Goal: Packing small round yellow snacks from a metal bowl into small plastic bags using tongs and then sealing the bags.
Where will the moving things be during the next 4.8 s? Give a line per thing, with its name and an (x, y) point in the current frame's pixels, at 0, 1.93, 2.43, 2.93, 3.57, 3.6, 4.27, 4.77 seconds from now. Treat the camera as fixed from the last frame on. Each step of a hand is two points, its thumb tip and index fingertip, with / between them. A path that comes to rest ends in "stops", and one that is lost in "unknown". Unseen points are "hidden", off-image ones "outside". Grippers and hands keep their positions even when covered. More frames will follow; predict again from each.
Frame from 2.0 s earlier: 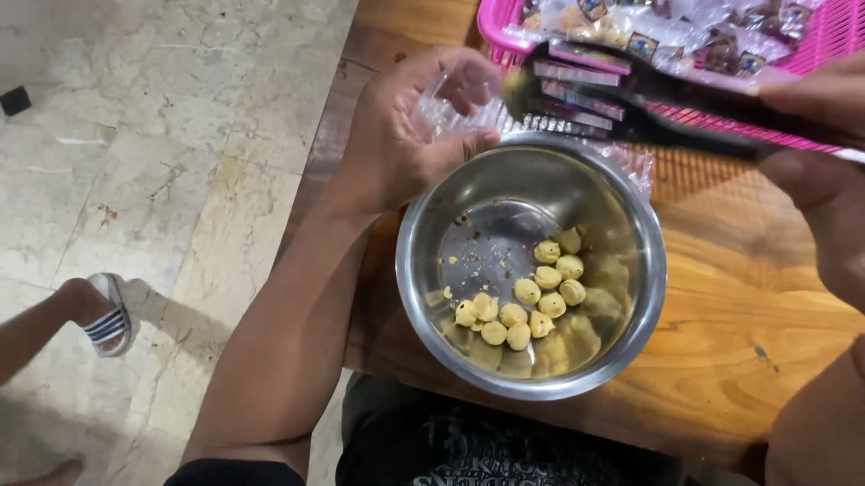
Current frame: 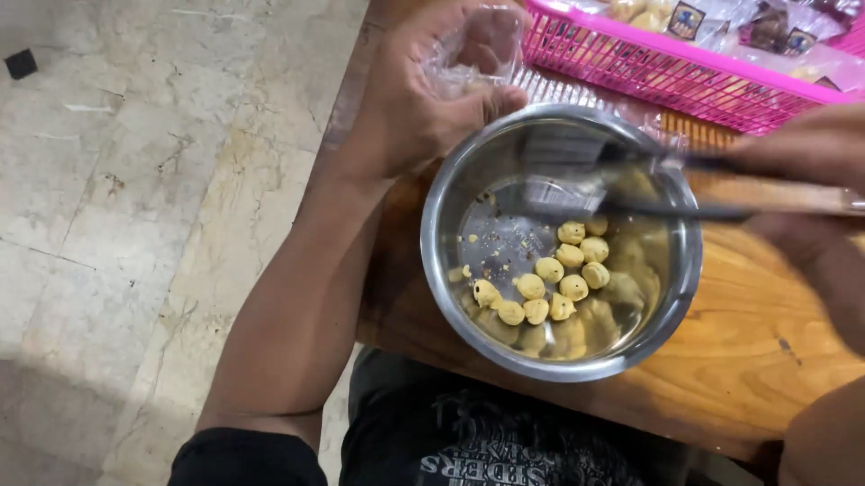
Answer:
metal tongs: (716, 186) (642, 288) (720, 100) (733, 47) (601, 208) (600, 213) (606, 231) (606, 231)
clear plastic bag with yellow snacks: (469, 61) hidden (462, 52) (461, 49) (441, 68) (441, 70) (412, 64) (382, 396)
right hand: (750, 212)/(735, 151) (656, 291)/(636, 258) (809, 153)/(811, 81) (805, 97)/(823, 6) (616, 236)/(615, 184) (613, 238)/(611, 186) (744, 250)/(780, 149) (694, 435)/(690, 410)

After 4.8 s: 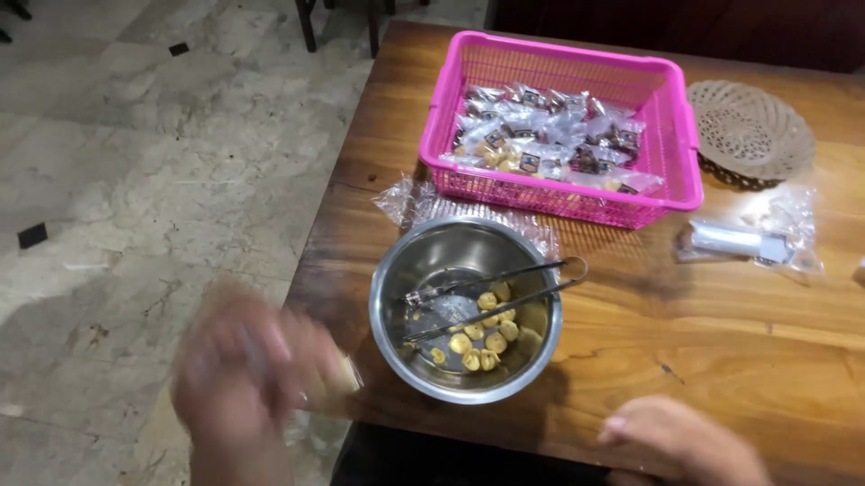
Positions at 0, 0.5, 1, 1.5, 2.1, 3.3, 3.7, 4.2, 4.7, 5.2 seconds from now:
clear plastic bag with yellow snacks: (322, 375) outside outside outside outside (639, 372) (640, 353) (648, 380) outside (710, 405)
left hand: (265, 332)/(303, 358) outside outside outside outside (618, 412)/(623, 383) (622, 381)/(623, 348) (635, 411)/(636, 391) (643, 466)/(661, 450) (642, 411)/(705, 388)
right hand: (611, 453)/(600, 429) outside/(558, 436) outside outside outside (630, 409)/(632, 385) (639, 377)/(638, 363) (650, 414)/(657, 381) outside (709, 422)/(716, 427)

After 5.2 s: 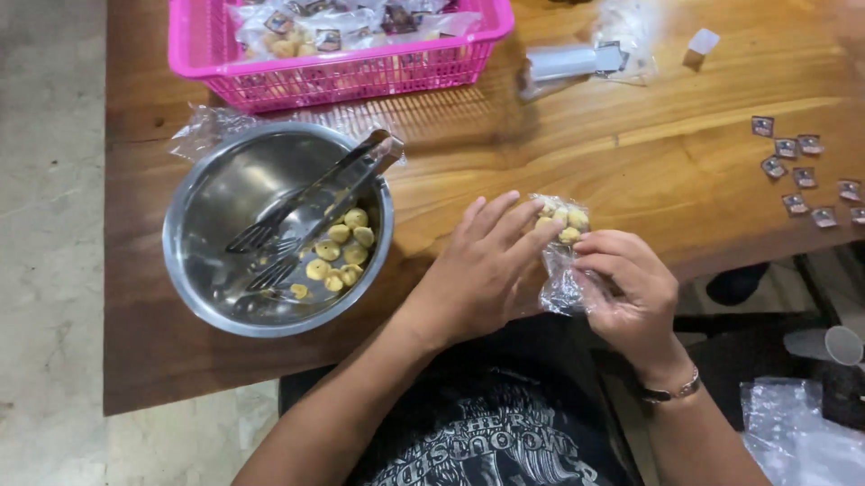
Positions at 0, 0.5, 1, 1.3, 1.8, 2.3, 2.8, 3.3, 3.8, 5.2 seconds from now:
clear plastic bag with yellow snacks: (564, 246) (523, 235) (513, 239) (510, 232) (504, 229) (503, 243) (507, 227) (506, 229) (507, 223) (511, 221)
left hand: (512, 275)/(556, 231) (493, 257)/(511, 242) (492, 316)/(505, 295) (488, 325)/(507, 303) (508, 305)/(506, 307) (513, 307)/(511, 309) (504, 305)/(504, 289) (469, 299)/(470, 282) (462, 296)/(469, 265) (492, 254)/(484, 251)
right hand: (565, 262)/(572, 264) (539, 268)/(521, 264) (551, 275)/(513, 254) (513, 259)/(462, 219) (510, 249)/(463, 211) (530, 236)/(497, 201) (516, 287)/(511, 292) (512, 261)/(513, 253) (503, 253)/(495, 256) (524, 250)/(522, 251)

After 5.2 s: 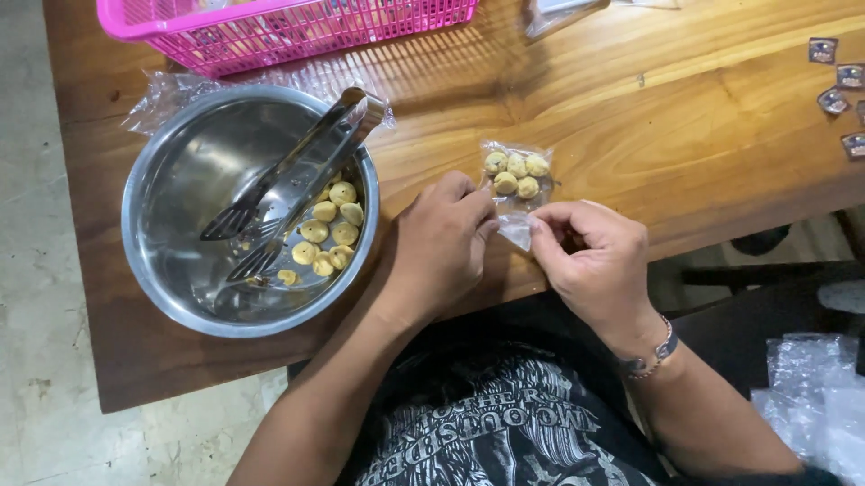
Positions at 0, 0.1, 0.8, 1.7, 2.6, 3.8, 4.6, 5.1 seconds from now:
clear plastic bag with yellow snacks: (516, 186) (515, 187) (508, 201) (512, 200) (504, 215) (484, 200) (468, 224) (492, 228)
small dark square sticker: hidden hidden hidden hidden hidden outside outside (811, 181)
left hand: (496, 225)/(486, 221) (503, 224)/(491, 221) (505, 232)/(496, 226) (504, 247)/(502, 241) (499, 228)/(480, 226) (514, 233)/(522, 193) (499, 254)/(507, 220) (510, 256)/(516, 220)
right hand: (531, 220)/(529, 222) (537, 219)/(535, 220) (547, 224)/(551, 205) (546, 239)/(528, 228) (514, 233)/(516, 229) (505, 213)/(510, 170) outside unknown

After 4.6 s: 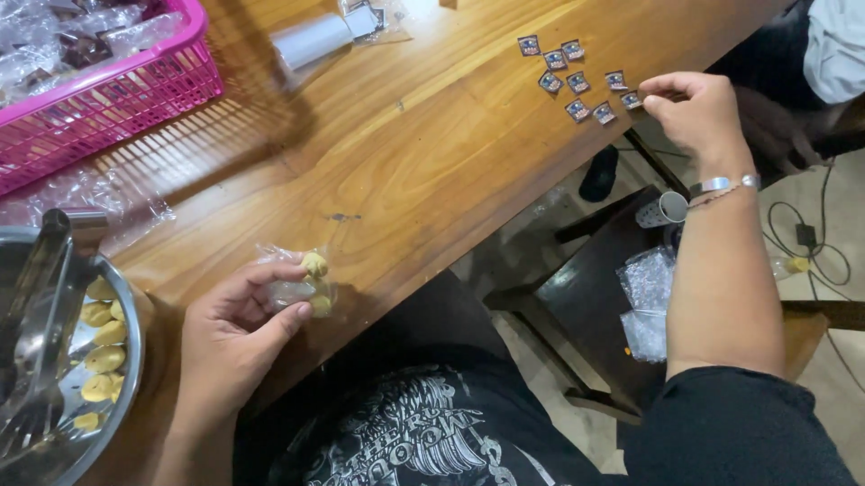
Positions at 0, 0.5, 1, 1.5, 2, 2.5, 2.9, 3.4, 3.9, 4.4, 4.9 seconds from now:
clear plastic bag with yellow snacks: (300, 281) (316, 279) (316, 273) (313, 273) (318, 279) (315, 287) outside outside stops
empty clear plastic bag: outside outside outside outside outside outside outside outside outside (13, 189) (191, 219)
small dark square sticker: (631, 100) (546, 152) (439, 217) (301, 301) (231, 203) (155, 98) (90, 7) (8, 94) stops
left hand: (311, 308)/(305, 274) (321, 306)/(311, 272) (313, 305)/(304, 273) (314, 307)/(303, 270) (305, 316)/(300, 280) (302, 325)/(198, 237) (303, 326)/(294, 300) (308, 330)/(306, 336) (348, 297)/(344, 295) (287, 337)/(284, 336) (276, 333)/(234, 284)

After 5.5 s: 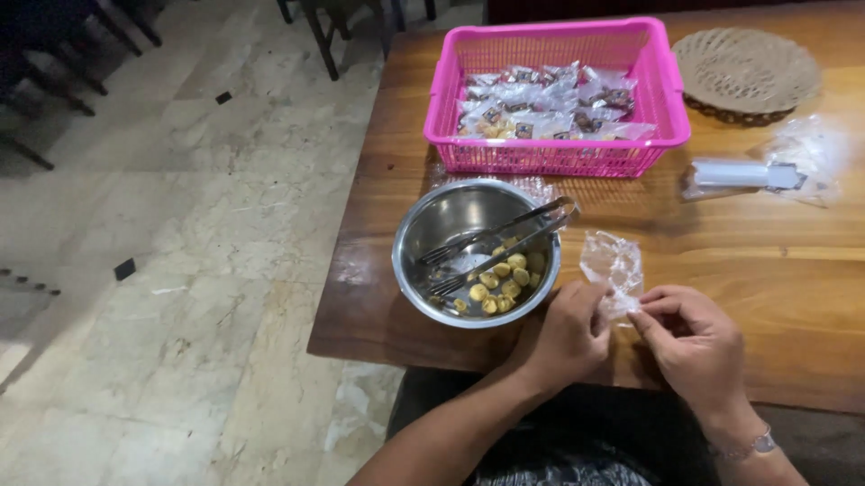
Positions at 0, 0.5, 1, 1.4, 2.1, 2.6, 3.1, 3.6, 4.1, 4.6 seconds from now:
empty clear plastic bag: (612, 274) (641, 295) (640, 306) (632, 295) (633, 283) (639, 286) (647, 298) (646, 344) (664, 396) (602, 426)
left hand: (600, 311)/(612, 299) (641, 318)/(638, 325) (633, 329)/(616, 319) (621, 308)/(611, 307) (603, 303)/(605, 294) (607, 306)/(611, 305) (622, 318)/(622, 313) (618, 333)/(623, 323) (647, 372)/(640, 374) (600, 429)/(598, 412)
right hand: (633, 310)/(638, 314) (650, 330)/(645, 327) (645, 333)/(652, 338) (634, 338)/(651, 328) (653, 308)/(665, 308) (664, 306)/(654, 296) (663, 357)/(644, 341) (677, 362)/(689, 385) (671, 395)/(676, 399) (634, 420)/(620, 431)

